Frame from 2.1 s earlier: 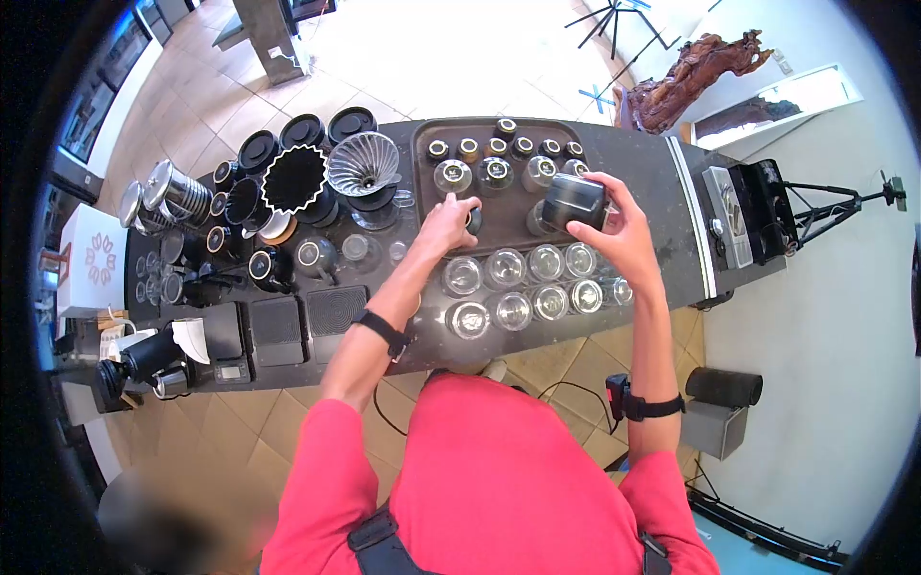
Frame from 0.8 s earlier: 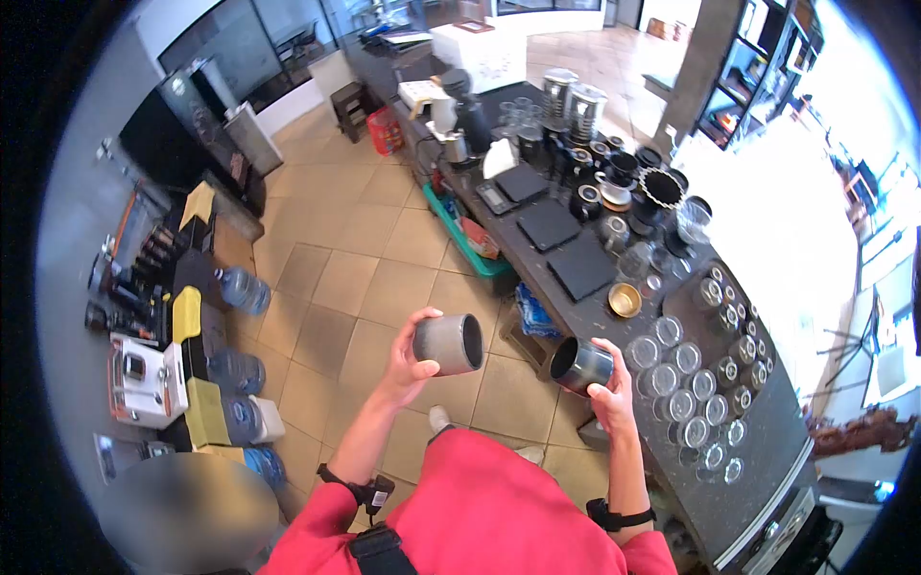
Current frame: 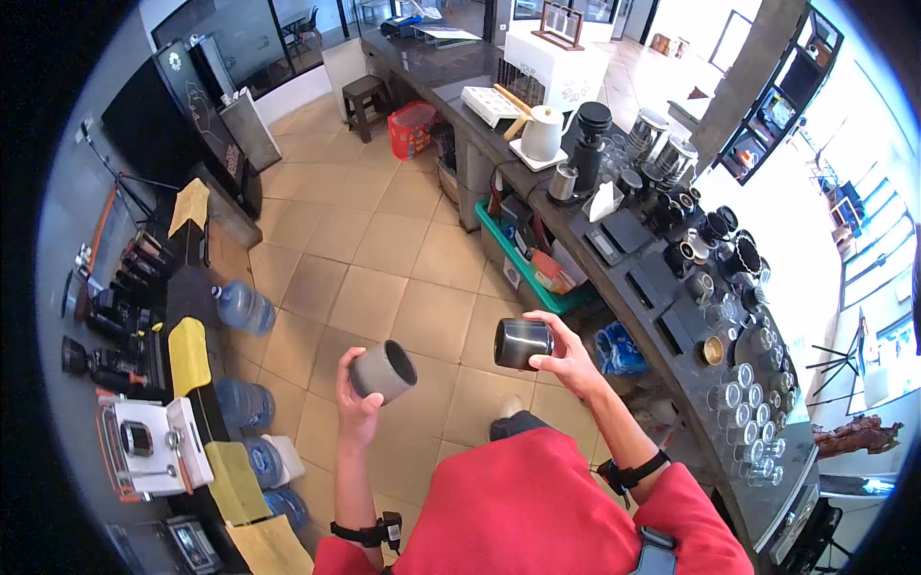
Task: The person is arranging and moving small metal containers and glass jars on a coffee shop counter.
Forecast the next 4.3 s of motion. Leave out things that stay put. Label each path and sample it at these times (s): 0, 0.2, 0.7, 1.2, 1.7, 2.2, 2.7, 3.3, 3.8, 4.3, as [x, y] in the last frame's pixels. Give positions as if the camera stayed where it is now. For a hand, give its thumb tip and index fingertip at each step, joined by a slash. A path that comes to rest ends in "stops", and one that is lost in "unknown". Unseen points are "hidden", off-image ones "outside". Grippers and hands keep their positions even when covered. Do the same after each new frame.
gray ceramic cup: [383, 371] [381, 310] [397, 156] [441, 82] [528, 71] [560, 94] [563, 119] stops
glossy black ceramic cup: [524, 344] [499, 286] [477, 158] [488, 83] [559, 61] [590, 69] [602, 97] [598, 121] [591, 132] [582, 139]
left hand: [380, 394]/[360, 346] [378, 329]/[361, 290] [396, 162]/[383, 146] [437, 84]/[442, 75] [526, 77]/[534, 65] [556, 100]/[570, 88] [554, 124]/[573, 115] [550, 132]/[568, 125] [554, 132]/[572, 121] [557, 131]/[572, 118]
right hand: [528, 360]/[527, 314] [503, 300]/[502, 260] [479, 165]/[482, 145] [479, 89]/[502, 77] [545, 61]/[579, 62] [578, 68]/[606, 70] [594, 98]/[618, 94] [588, 123]/[610, 117] [580, 133]/[602, 129] [571, 140]/[591, 137]

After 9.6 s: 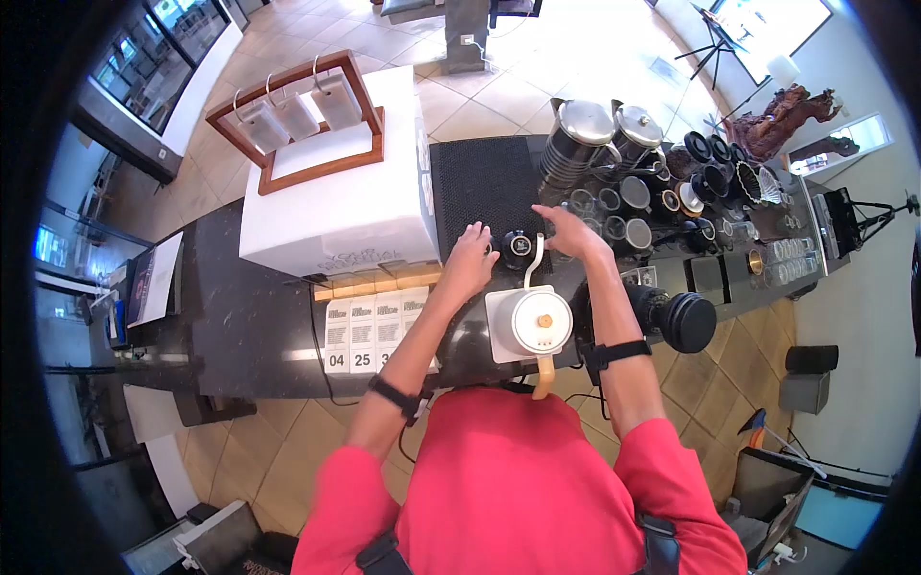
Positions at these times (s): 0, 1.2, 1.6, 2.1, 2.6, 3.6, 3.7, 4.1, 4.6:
green ceramic cup: hidden hidden [769, 198] [769, 198] [769, 198] [769, 198] [769, 198] [767, 197] [786, 188]
left hand: [492, 254]/[484, 226] [723, 495]/[720, 481] [764, 430]/[764, 422] [771, 358]/[770, 352] [796, 293]/[794, 289] [772, 207]/[772, 192] [767, 204]/[767, 189] [761, 208]/[761, 186] [760, 208]/[759, 186]
right hand: [545, 243]/[535, 202] [748, 463]/[751, 452] [690, 480]/[690, 474] [733, 446]/[731, 442] [796, 357]/[795, 352] [795, 215]/[793, 201] [789, 209]/[786, 193] [767, 209]/[762, 186] [786, 197]/[784, 177]

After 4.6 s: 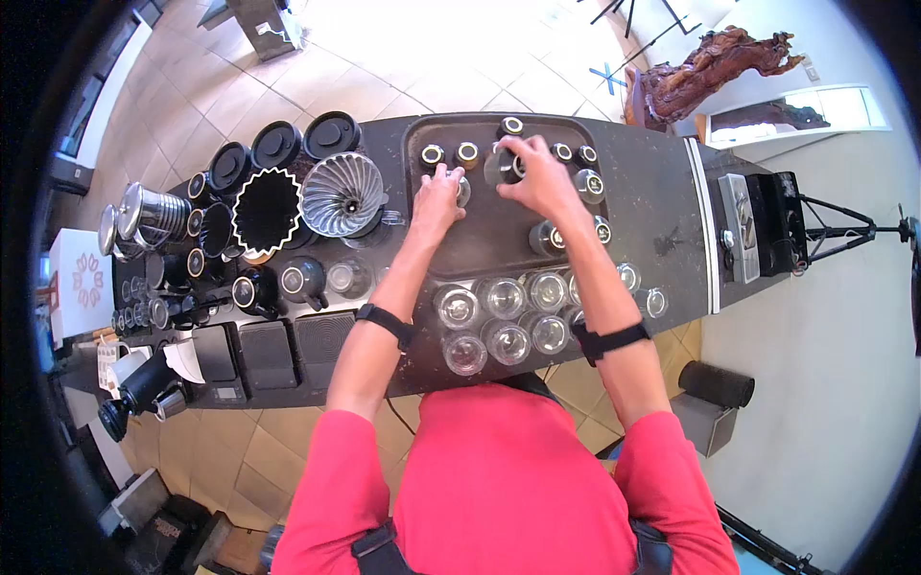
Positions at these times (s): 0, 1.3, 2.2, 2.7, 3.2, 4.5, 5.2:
beige ceramic cup: [456, 191] [451, 562] outside outside [150, 517] [65, 345] [92, 305]
green ceramic cup: [507, 167] [559, 491] outside outside [144, 520] [65, 366] [96, 297]
left hand: [458, 213]/[461, 166] outside outside outside [154, 537]/[134, 514] unknown
right hand: [503, 187]/[503, 141] [576, 508]/[561, 459] outside outside/[206, 569] [156, 531]/[133, 509] [64, 376]/[57, 347] [99, 306]/[89, 281]

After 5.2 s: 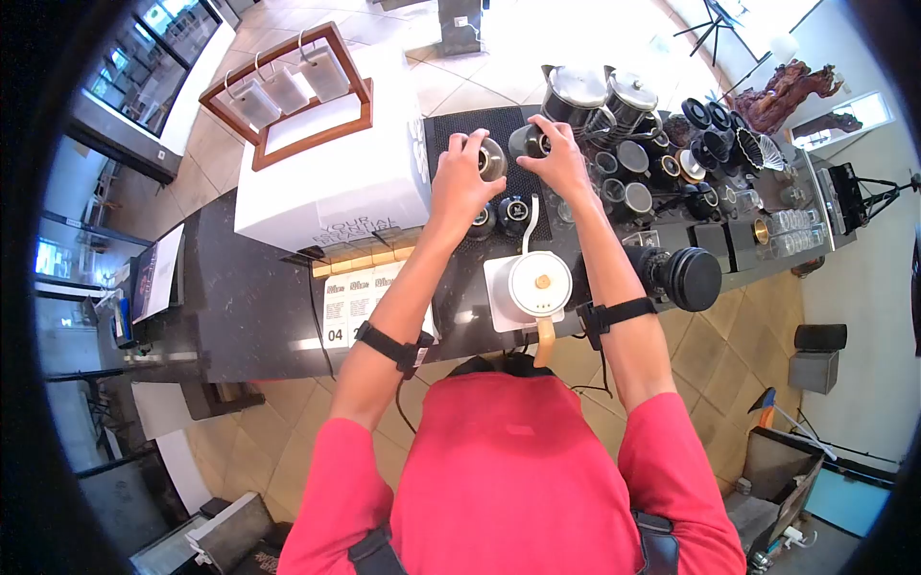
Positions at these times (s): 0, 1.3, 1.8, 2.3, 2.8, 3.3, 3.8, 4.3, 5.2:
beige ceramic cup: [486, 160] [481, 172] [480, 175] [478, 178] stops
green ceramic cup: [530, 145] [513, 172] [513, 175] [512, 175] [507, 175] stops
left hand: [501, 179]/[485, 133] [488, 190]/[481, 155] unknown
right hand: [522, 161]/[530, 117] [514, 190]/[506, 153] [511, 194]/[502, 155] [504, 189]/[504, 156] stops

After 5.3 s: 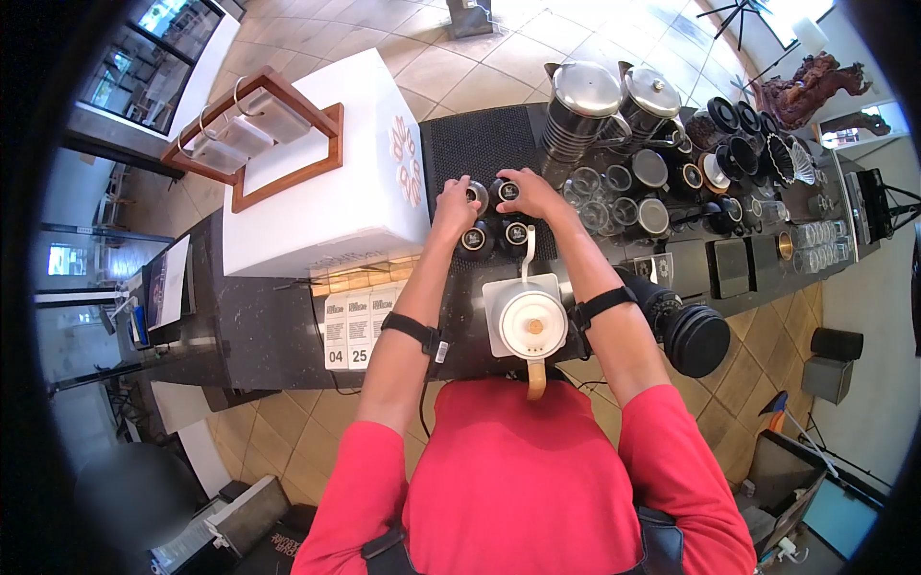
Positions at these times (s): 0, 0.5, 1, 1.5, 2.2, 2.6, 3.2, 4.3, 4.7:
left hand: [477, 200]/[464, 172] [478, 201]/[458, 178] [479, 203]/[462, 177] [477, 205]/[464, 184] [483, 210]/[461, 183] [483, 209]/[460, 185] [483, 209]/[459, 180] [271, 379]/[306, 383] [488, 551]/[512, 527]

